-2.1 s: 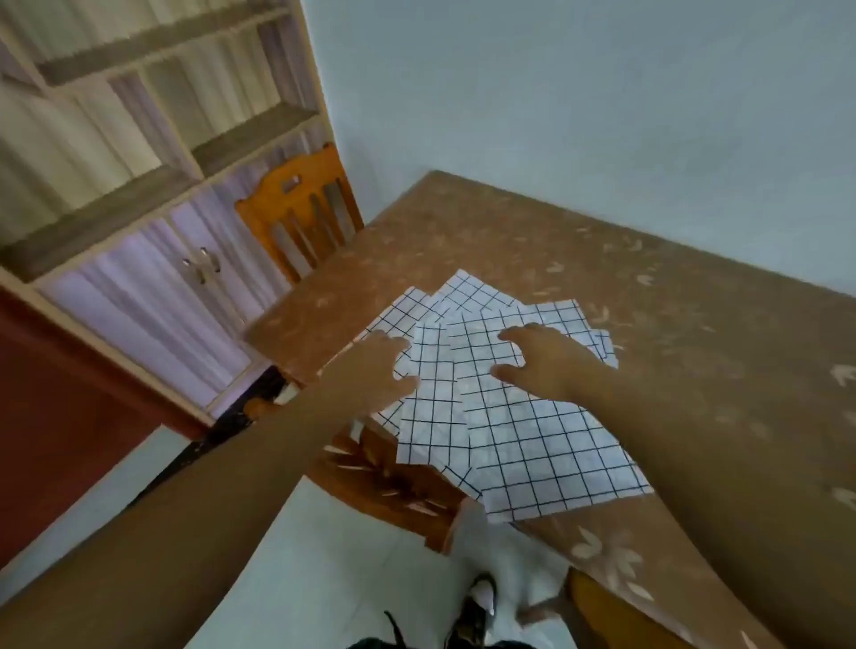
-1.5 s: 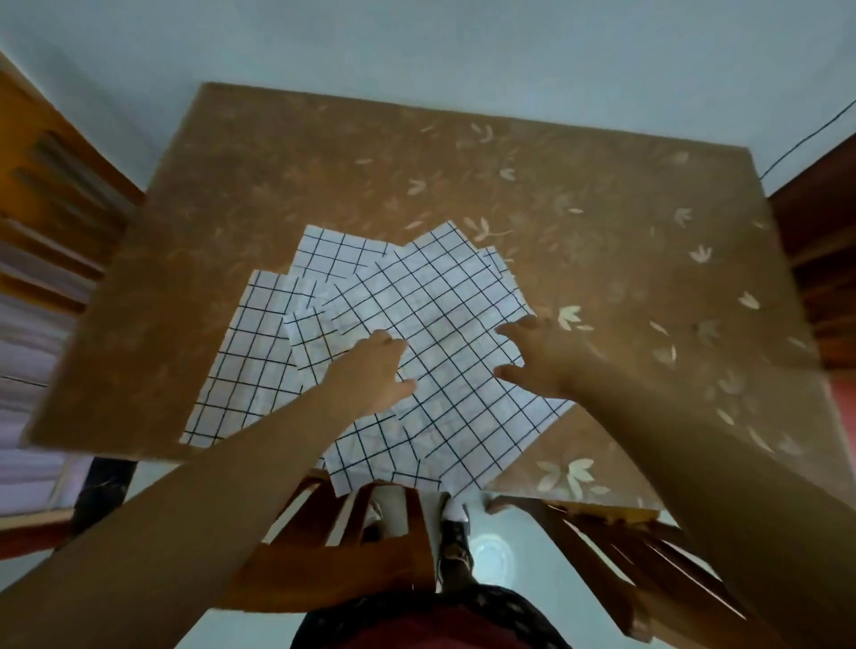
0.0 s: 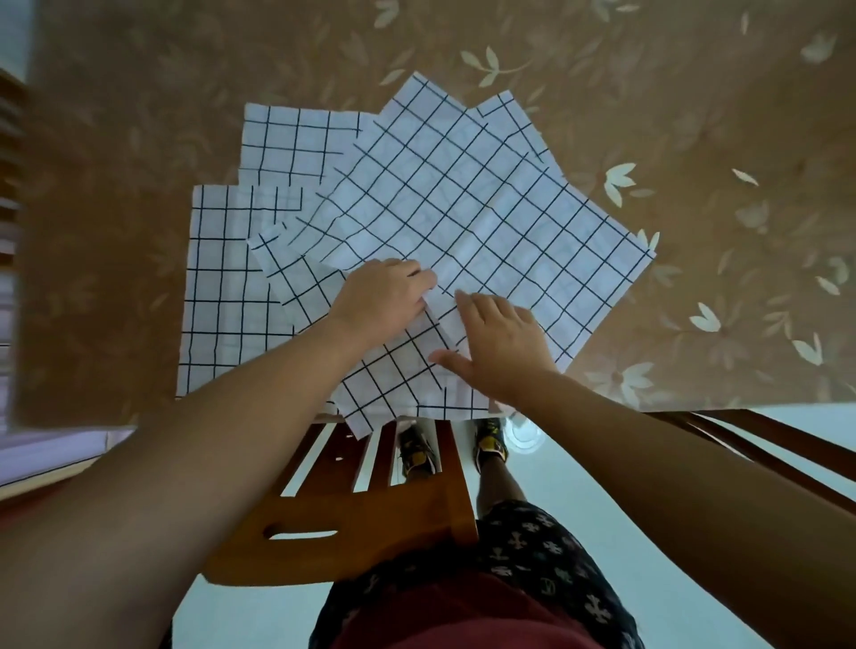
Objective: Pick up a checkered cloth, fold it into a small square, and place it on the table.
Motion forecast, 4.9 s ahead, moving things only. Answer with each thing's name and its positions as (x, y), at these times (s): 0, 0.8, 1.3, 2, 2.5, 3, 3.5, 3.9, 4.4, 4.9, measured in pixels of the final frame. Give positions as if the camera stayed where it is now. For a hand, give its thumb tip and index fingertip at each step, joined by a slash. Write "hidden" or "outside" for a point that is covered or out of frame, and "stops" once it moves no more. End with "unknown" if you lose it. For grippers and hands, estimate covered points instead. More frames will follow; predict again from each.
white checkered cloth: (475, 234) (527, 172) (505, 92) outside (584, 76) (592, 178) (655, 185) (647, 181) (505, 159) (507, 138)
left hand: (418, 297)/(422, 286) (350, 162)/(355, 155) outside outside outside outside unknown
right hand: (437, 348)/(461, 291) (704, 59)/(692, 88) outside outside outside outside outside outside outside outside

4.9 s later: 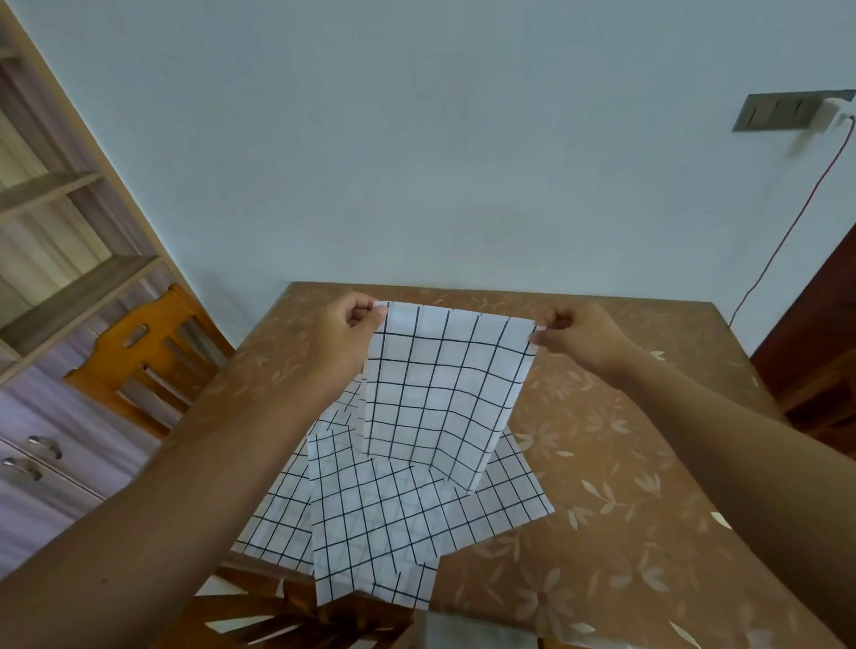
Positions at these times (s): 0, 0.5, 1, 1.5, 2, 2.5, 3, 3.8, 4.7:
white checkered cloth: (439, 391) (444, 382) (503, 392) (469, 394) (435, 402) (406, 383) (436, 380) (454, 418) (440, 443)
left hand: (380, 303)/(380, 311) (357, 299)/(361, 310) (462, 322)/(450, 270) (446, 290)/(425, 302) (429, 275)/(416, 295) (322, 266)/(313, 299) (322, 307)/(322, 315) (435, 349)/(437, 354) (421, 355)/(430, 357)
right hand: (535, 341)/(548, 341) (528, 302)/(530, 305) (474, 294)/(478, 301) (484, 315)/(492, 329) (467, 331)/(486, 347) (532, 363)/(542, 370) (556, 315)/(557, 321) (486, 353)/(457, 355) (437, 366)/(446, 359)

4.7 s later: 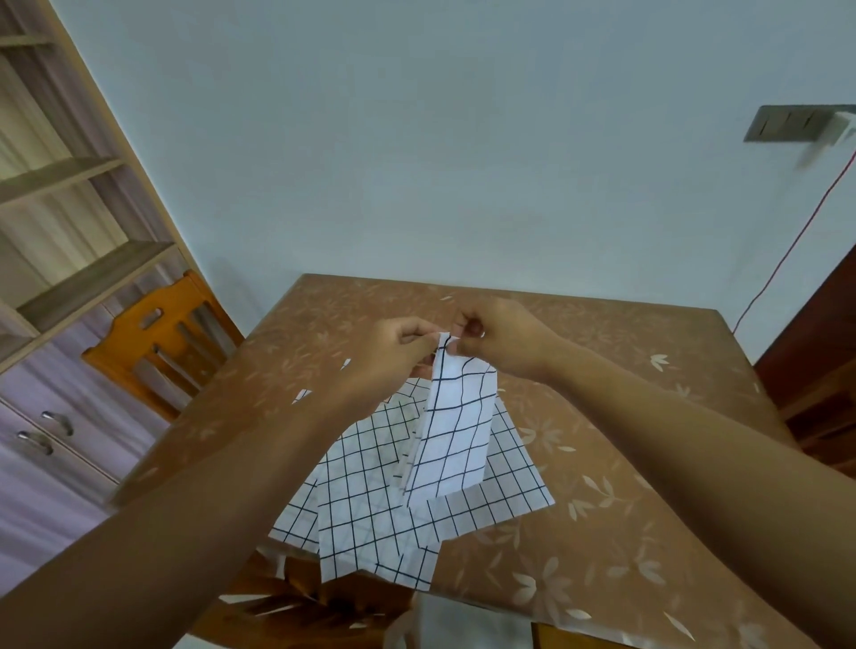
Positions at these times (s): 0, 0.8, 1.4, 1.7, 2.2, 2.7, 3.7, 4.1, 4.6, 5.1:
white checkered cloth: (452, 422) (430, 391) (440, 368) (443, 357) (377, 387) (358, 420) (380, 413) (386, 400) (383, 386) (410, 378)
left hand: (436, 337)/(445, 340) (408, 318)/(413, 324) (376, 301)/(383, 306) (363, 287)/(362, 271) (389, 311)/(381, 328) (342, 330)/(342, 335) (401, 322)/(397, 343) (316, 293)/(365, 326) (359, 359)/(371, 355) (362, 363)/(374, 357)
right hand: (451, 348)/(460, 342) (499, 359)/(500, 348) (497, 310)/(500, 312) (471, 289)/(472, 299) (407, 321)/(415, 334) (390, 363)/(411, 387) (429, 403)/(434, 387) (413, 374)/(411, 383) (424, 393)/(420, 381) (467, 398)/(455, 387)

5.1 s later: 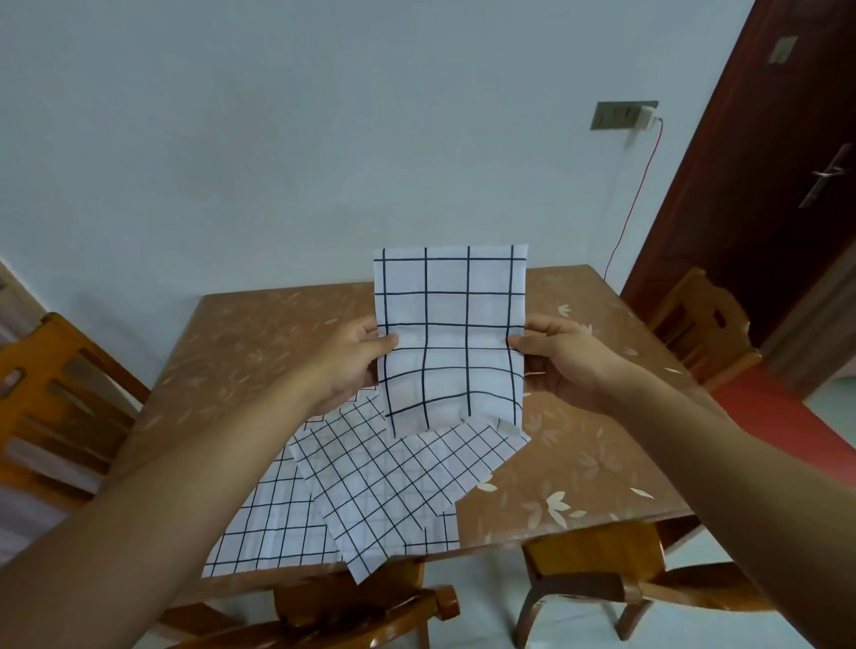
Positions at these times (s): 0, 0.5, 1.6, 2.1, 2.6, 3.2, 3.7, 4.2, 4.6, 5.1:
white checkered cloth: (449, 340) (453, 368) (453, 354) (459, 373) (486, 423) (630, 420) outside outside outside outside
left hand: (397, 339)/(408, 330) (385, 330)/(397, 329) (406, 368)/(417, 331) (421, 367)/(381, 294) (486, 373)/(466, 392) (579, 386)/(557, 411) outside outside outside (835, 302)/(851, 300)
right hand: (508, 342)/(491, 337) (513, 347)/(500, 343) (500, 347)/(491, 338) (496, 341)/(481, 338) (502, 352)/(500, 366) (679, 382)/(679, 405) outside outside outside outside

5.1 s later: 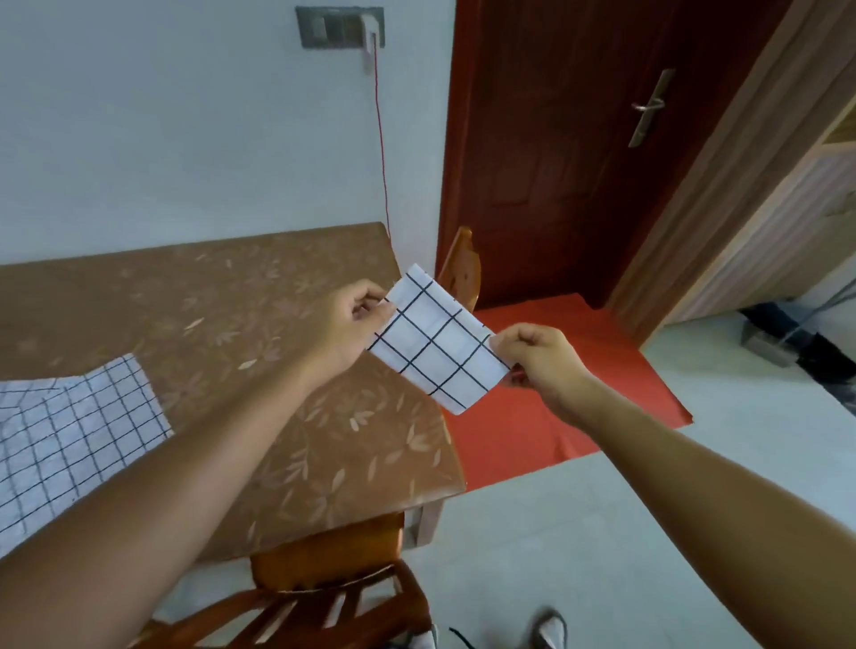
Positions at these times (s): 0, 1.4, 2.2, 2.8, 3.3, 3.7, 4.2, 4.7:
white checkered cloth: (436, 339) (418, 246) (371, 296) (373, 310) stops
left hand: (390, 305)/(393, 305) (402, 272)/(386, 252) (393, 317)/(362, 322) (391, 333)/(367, 341) (385, 314)/(361, 325) (383, 318)/(354, 330) stops
right hand: (493, 347)/(493, 353) (448, 236)/(430, 233) (382, 277)/(358, 282) (383, 295)/(356, 291) (387, 308)/(359, 310) (387, 315)/(354, 316) (378, 308)/(348, 305) (379, 314)/(353, 315)

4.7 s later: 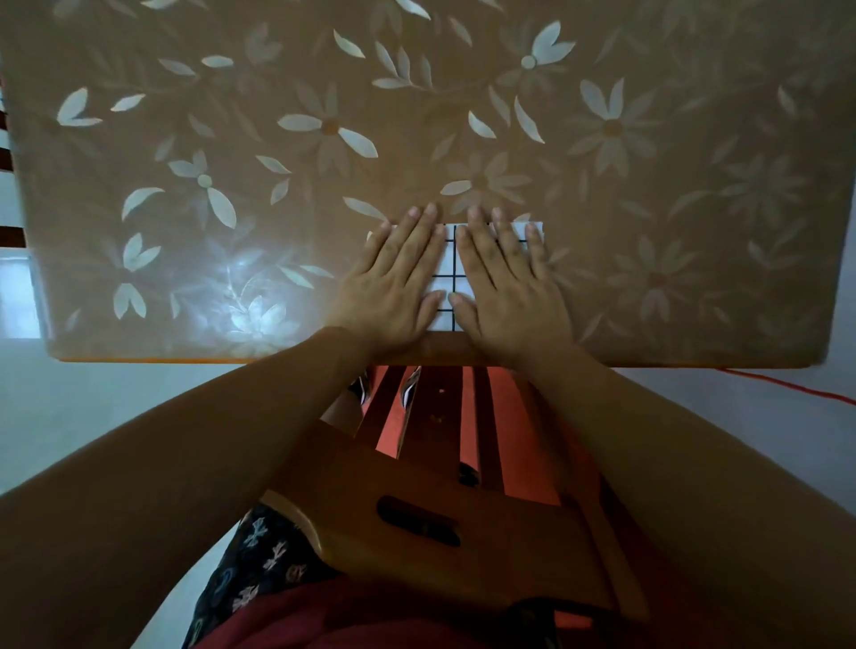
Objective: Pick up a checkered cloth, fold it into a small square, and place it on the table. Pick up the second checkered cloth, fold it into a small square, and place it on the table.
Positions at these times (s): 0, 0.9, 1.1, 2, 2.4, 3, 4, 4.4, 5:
left hand: (439, 286)/(433, 224) (176, 201)/(138, 68) outside outside outside outside unknown
right hand: (455, 286)/(470, 225) (315, 204)/(324, 131) (21, 213)/(5, 48) outside outside outside unknown

